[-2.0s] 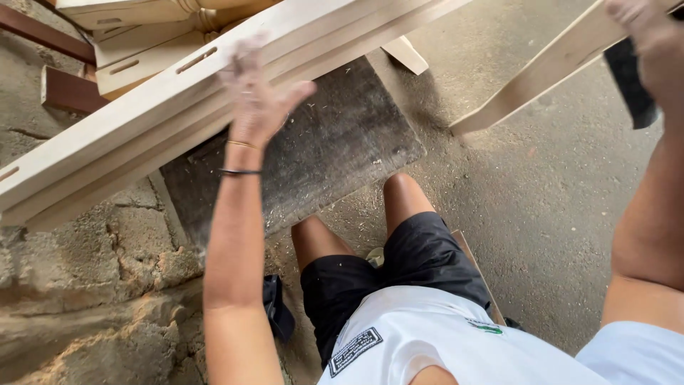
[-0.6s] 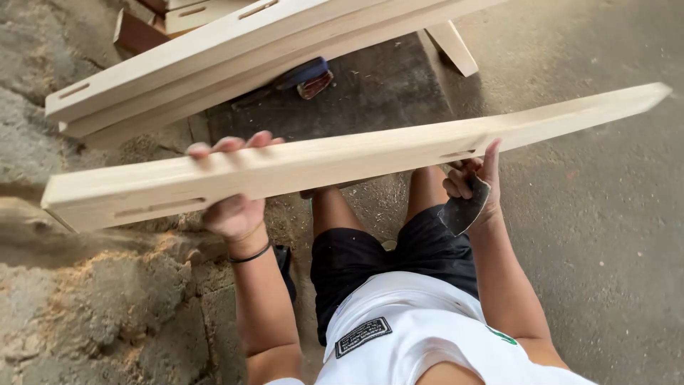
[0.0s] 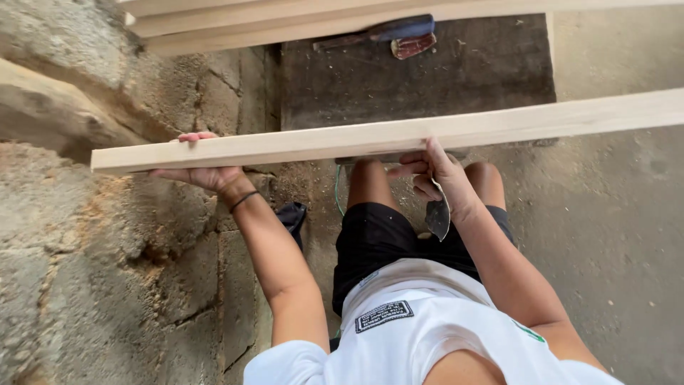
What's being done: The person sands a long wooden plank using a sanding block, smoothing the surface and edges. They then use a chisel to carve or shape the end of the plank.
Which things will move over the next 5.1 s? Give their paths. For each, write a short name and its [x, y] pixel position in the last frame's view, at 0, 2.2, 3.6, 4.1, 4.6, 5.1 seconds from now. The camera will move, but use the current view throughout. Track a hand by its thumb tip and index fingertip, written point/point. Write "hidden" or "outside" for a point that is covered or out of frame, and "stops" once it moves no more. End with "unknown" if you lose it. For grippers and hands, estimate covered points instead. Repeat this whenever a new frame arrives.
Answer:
long pale wooden plank: [449, 130] [437, 99] [403, 114] [439, 110] [468, 106] [491, 107]
black sandpaper piece: [437, 216] [619, 196] hidden [481, 37] stops
chisel with dark blue handle: [376, 33] [376, 33] [371, 31] [491, 20] outside outside
left hand: [156, 171]/[173, 143] [213, 123]/[225, 108] [415, 126]/[403, 96] [315, 138]/[300, 106] [455, 125]/[447, 81] [506, 129]/[517, 73]
right hand: [435, 137]/[403, 160] [613, 134]/[602, 145] [404, 37]/[397, 16] [493, 26]/outside [663, 184]/[671, 177] [669, 215]/[679, 206]

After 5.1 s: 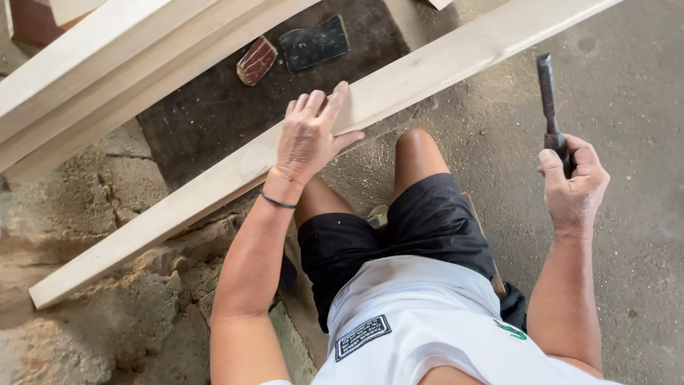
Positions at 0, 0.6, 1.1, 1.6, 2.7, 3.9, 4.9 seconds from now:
long pale wooden plank: [358, 105] [311, 128] [322, 117] [298, 119] [303, 127] stops
chisel with dark blue handle: [552, 123] [580, 130] [600, 157] [616, 179] [677, 123] [668, 115] [666, 112]
left hand: [364, 136]/[342, 83] [467, 87]/[449, 29] [517, 107]/[512, 53] [466, 125]/[473, 72] [628, 109]/[633, 111] [622, 108]/[630, 109] [619, 105]/[629, 110]
right hand: [548, 156]/[555, 142] [581, 154]/[585, 144] unknown

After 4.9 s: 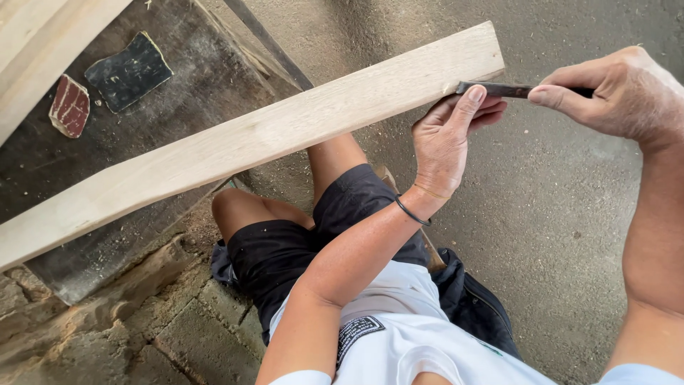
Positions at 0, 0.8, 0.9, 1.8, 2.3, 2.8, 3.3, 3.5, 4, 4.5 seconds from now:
chisel with dark blue handle: [527, 92] [511, 94] [525, 91] [502, 97] [499, 101] [564, 78] [543, 81] [533, 83] stops
left hand: [478, 92]/[491, 94] [464, 98]/[473, 93] [476, 91]/[489, 93] [451, 101]/[465, 102] [452, 106]/[463, 104] [513, 80]/[525, 81] [493, 86]/[505, 85] [482, 89]/[496, 89] [482, 90]/[494, 89] [477, 92]/[490, 91]
right hand: [535, 94]/[542, 99] [522, 97]/[527, 99] [534, 90]/[541, 96] [514, 97]/[522, 102] [511, 107]/[520, 111] [570, 77]/[577, 82] [551, 83]/[558, 86] [544, 83]/[550, 86] stops

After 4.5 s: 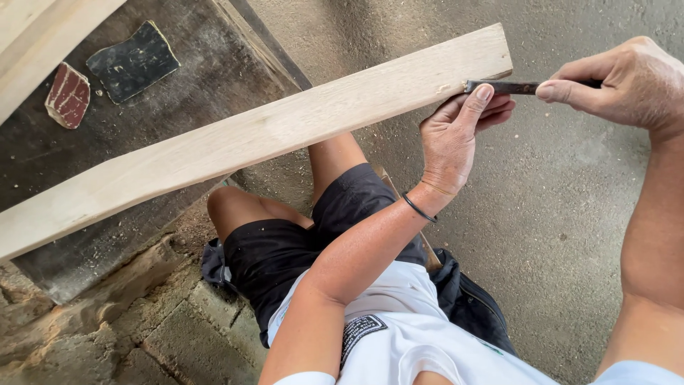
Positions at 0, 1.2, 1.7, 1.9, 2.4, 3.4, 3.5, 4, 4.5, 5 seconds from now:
chisel with dark blue handle: [535, 89] [455, 110] [487, 104] [475, 105] [468, 107] [482, 104] [481, 104] [469, 107] [434, 116] [434, 120]
left hand: [486, 93]/[498, 92] [408, 116]/[421, 120] [438, 107]/[451, 106] [427, 110]/[439, 112] [420, 113]/[432, 113] [431, 107]/[443, 109] [431, 108]/[444, 111] [421, 112]/[434, 115] [386, 124]/[399, 125] [389, 126]/[401, 126]
right hand: [544, 87]/[552, 93] [468, 111]/[495, 120] [497, 105]/[510, 114] [487, 108]/[504, 117] [478, 111]/[502, 121] [494, 103]/[512, 115] [491, 103]/[515, 117] [481, 108]/[499, 118] [445, 118]/[475, 126] [444, 122]/[479, 133]

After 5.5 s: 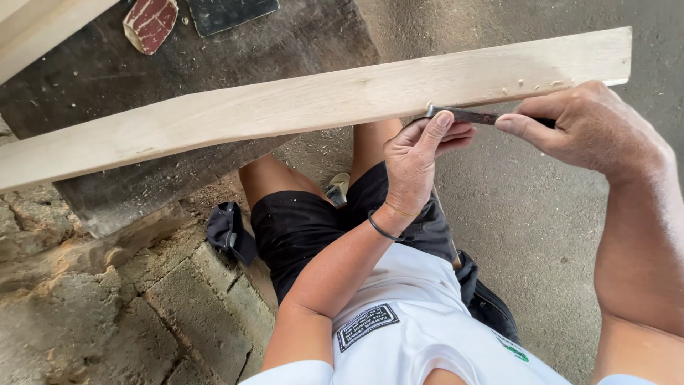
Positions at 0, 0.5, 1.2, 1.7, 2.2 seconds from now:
chisel with dark blue handle: [495, 120] [486, 131] [485, 125] [400, 133] [509, 139]
left hand: [445, 119]/[456, 123] [438, 129]/[445, 128] [437, 122]/[448, 122] [355, 132]/[368, 136] [448, 127]/[457, 124]
right hand: [503, 123]/[528, 136] [494, 142]/[503, 147] [495, 129]/[506, 137] [411, 139]/[430, 146] [541, 154]/[525, 128]

